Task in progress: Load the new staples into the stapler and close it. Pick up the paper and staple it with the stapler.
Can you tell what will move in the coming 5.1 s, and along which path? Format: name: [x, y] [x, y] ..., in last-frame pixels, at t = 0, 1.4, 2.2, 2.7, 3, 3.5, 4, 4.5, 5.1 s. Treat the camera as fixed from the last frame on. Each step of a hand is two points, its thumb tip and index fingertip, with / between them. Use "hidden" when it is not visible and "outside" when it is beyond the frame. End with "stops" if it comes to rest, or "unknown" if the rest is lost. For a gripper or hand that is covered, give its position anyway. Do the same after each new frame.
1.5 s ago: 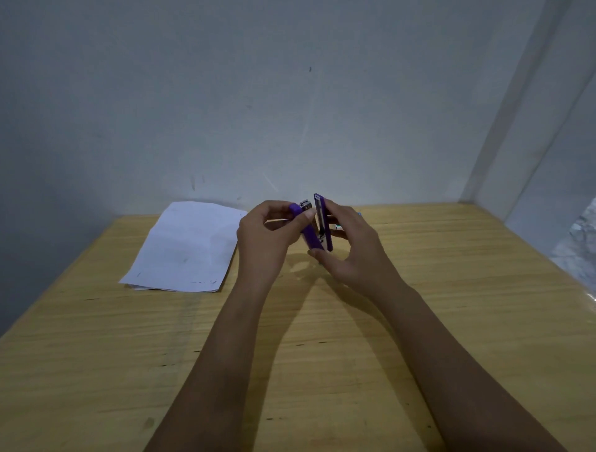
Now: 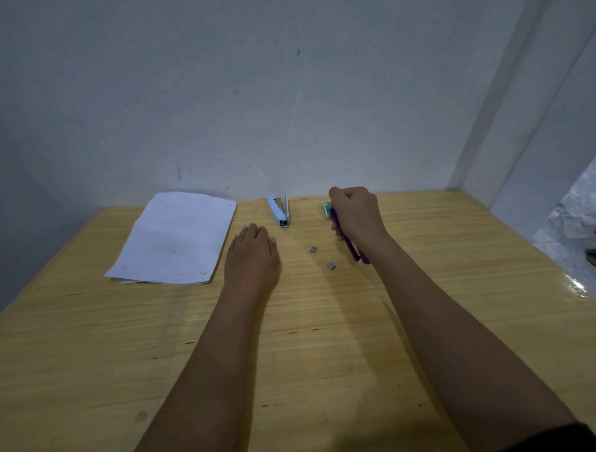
purple stapler: [348, 238] [356, 222] [388, 195] [369, 219] [373, 235] [366, 214] [375, 215] [370, 223] [356, 199]
right hand: [334, 192]/[332, 215] [359, 193]/[355, 194] [402, 175]/[376, 176] [370, 178]/[359, 193] [354, 190]/[347, 206] [365, 166]/[344, 187] [390, 206]/[367, 192] [374, 186]/[369, 190] [373, 156]/[345, 170]

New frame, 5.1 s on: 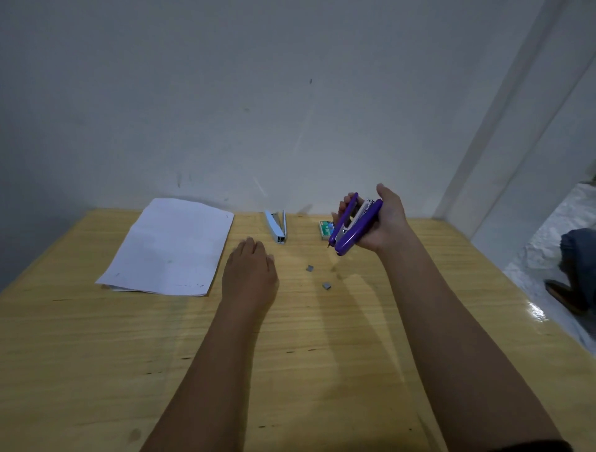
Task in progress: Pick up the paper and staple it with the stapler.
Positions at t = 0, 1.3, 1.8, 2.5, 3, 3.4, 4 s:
purple stapler: [356, 224] [245, 247] [299, 222] [335, 216] [334, 221] [338, 233] [326, 240]
white paper sheets: [170, 246] [182, 241] [233, 195] [268, 188] [266, 206] [261, 221] [269, 192]
left hand: [268, 252]/[259, 241] [151, 225]/[138, 247] [188, 183]/[190, 192] [217, 173]/[194, 153] [237, 184]/[232, 182] [227, 173]/[229, 185] [257, 200]/[253, 190]
right hand: [373, 185]/[347, 196] [215, 220]/[219, 225] [267, 183]/[275, 192] [311, 173]/[316, 165] [299, 184]/[303, 184] [299, 196]/[301, 208] [302, 194]/[300, 193]

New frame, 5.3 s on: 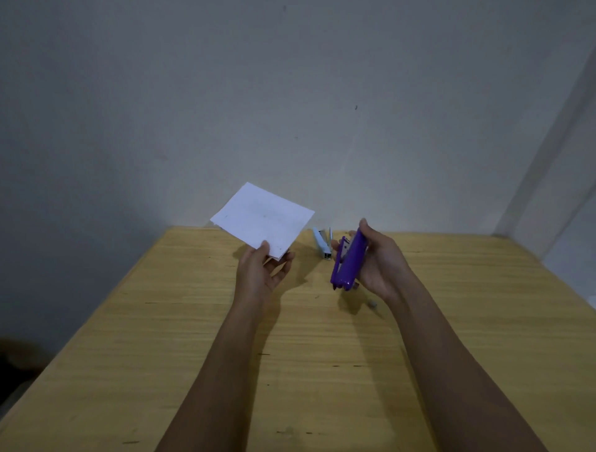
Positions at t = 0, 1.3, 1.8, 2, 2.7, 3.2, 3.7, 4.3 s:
purple stapler: [349, 260] [349, 278] [352, 278] [353, 278] [353, 276] [357, 278] [367, 281] [373, 289]
white paper sheets: [264, 219] [300, 217] [307, 220] [307, 222] [309, 214] [313, 218] [324, 216] [338, 220]
left hand: [269, 241]/[276, 236] [286, 240]/[296, 241] [292, 241]/[302, 242] [294, 242]/[304, 244] [296, 239]/[306, 241] [300, 239]/[311, 243] [310, 240]/[322, 243] [325, 245]/[334, 254]
right hand: [356, 221]/[347, 232] [343, 239]/[326, 267] [344, 238]/[336, 273] [344, 240]/[338, 267] [347, 238]/[336, 251] [348, 242]/[339, 255] [358, 223]/[341, 246] [375, 231]/[360, 250]

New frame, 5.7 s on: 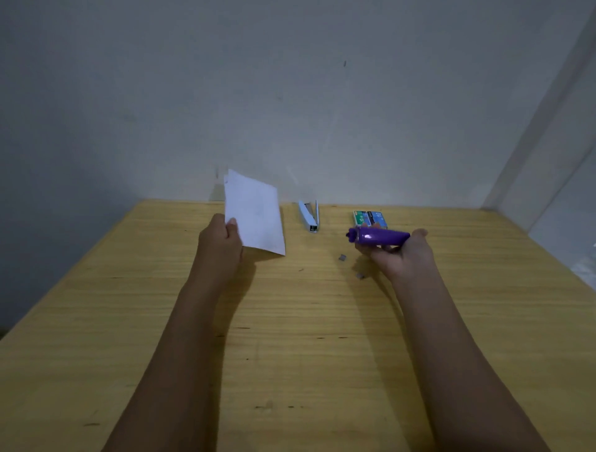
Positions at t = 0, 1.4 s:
purple stapler: [378, 238] [338, 197]
white paper sheets: [253, 213] [231, 224]
left hand: [232, 215]/[236, 232] [237, 237]/[237, 230]
right hand: [414, 216]/[380, 227] [323, 184]/[340, 187]

